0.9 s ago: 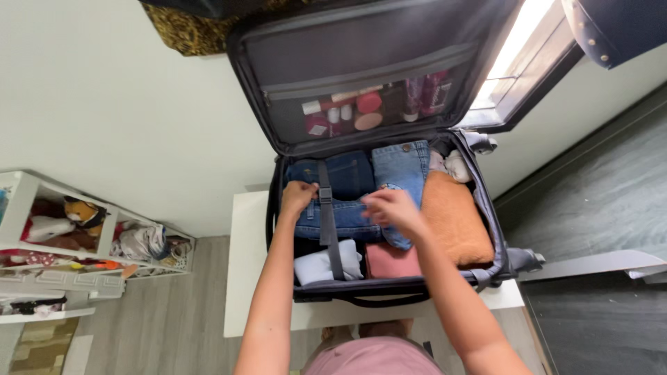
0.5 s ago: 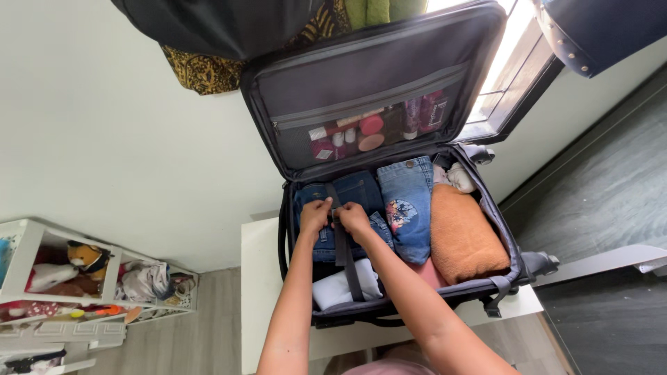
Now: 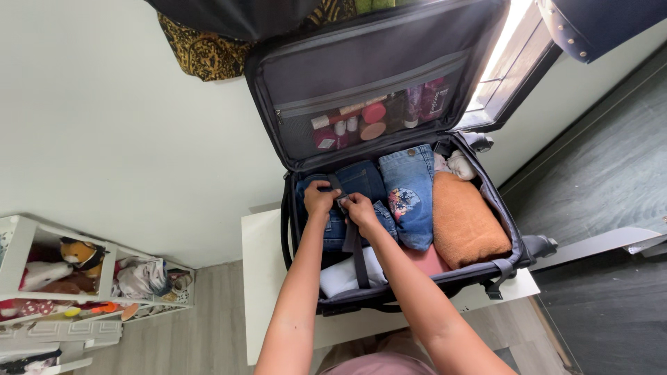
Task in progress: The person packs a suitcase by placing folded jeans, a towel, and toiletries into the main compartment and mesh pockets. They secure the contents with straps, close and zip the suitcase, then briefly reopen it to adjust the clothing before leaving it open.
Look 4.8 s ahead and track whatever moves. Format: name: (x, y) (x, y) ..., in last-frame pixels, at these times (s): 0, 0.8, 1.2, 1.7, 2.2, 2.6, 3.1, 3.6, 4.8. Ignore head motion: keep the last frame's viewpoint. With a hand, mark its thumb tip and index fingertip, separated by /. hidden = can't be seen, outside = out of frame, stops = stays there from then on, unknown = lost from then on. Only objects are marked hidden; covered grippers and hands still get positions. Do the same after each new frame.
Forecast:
medium blue folded jeans: (349, 227) (349, 227) (349, 227) (346, 226) (353, 196) (363, 235) (428, 214) (435, 201) (512, 145)
gray buckle strap half: (335, 185) (303, 156) stops
gray buckle strap half: (355, 250) (371, 306) stops
left hand: (338, 193)/(328, 187) (304, 197)/(296, 175) (342, 264)/(340, 229) (345, 279)/(345, 259) (349, 273)/(346, 258) (315, 220)/(348, 204) (399, 218)/(360, 186) (373, 203)/(389, 187) (351, 211)/(360, 213)
right hand: (341, 200)/(342, 202) (375, 333)/(361, 319) (390, 370)/(377, 357) (364, 243)/(344, 207) (366, 204)/(356, 181) (392, 210)/(365, 195) (441, 215)/(426, 198) (437, 220)/(425, 182) (546, 147)/(519, 140)

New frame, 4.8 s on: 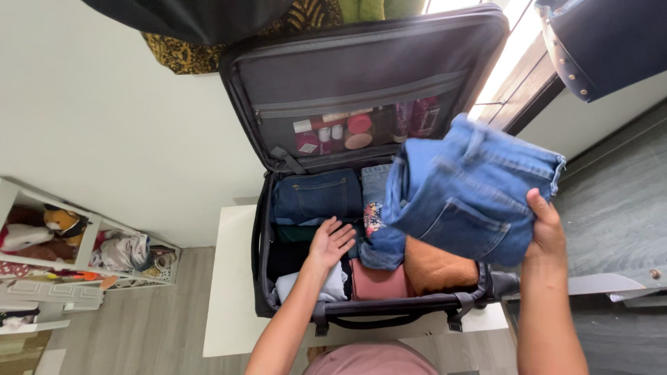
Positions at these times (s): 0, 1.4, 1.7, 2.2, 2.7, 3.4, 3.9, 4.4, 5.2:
medium blue folded jeans: (471, 193) (422, 219) (418, 215) (462, 207) stops
dark blue folded jeans: (317, 196) (317, 196) (320, 191) (323, 177) (398, 212) (390, 232) (375, 249) (409, 233) (427, 244)
left hand: (331, 217)/(343, 220) (327, 201)/(326, 209) (321, 184)/(321, 199) (329, 197)/(313, 188) (357, 259)/(384, 228) (336, 226)/(338, 207) (331, 252)/(354, 237) (373, 187)/(380, 184) (407, 310)/(408, 300)
right hand: (530, 190)/(508, 176) (396, 212)/(397, 184) (394, 209)/(395, 183) (398, 199)/(407, 172) (438, 210)/(402, 203) (432, 221)/(414, 227) (375, 229)/(374, 187) (440, 194)/(457, 190) (477, 277)/(479, 252)

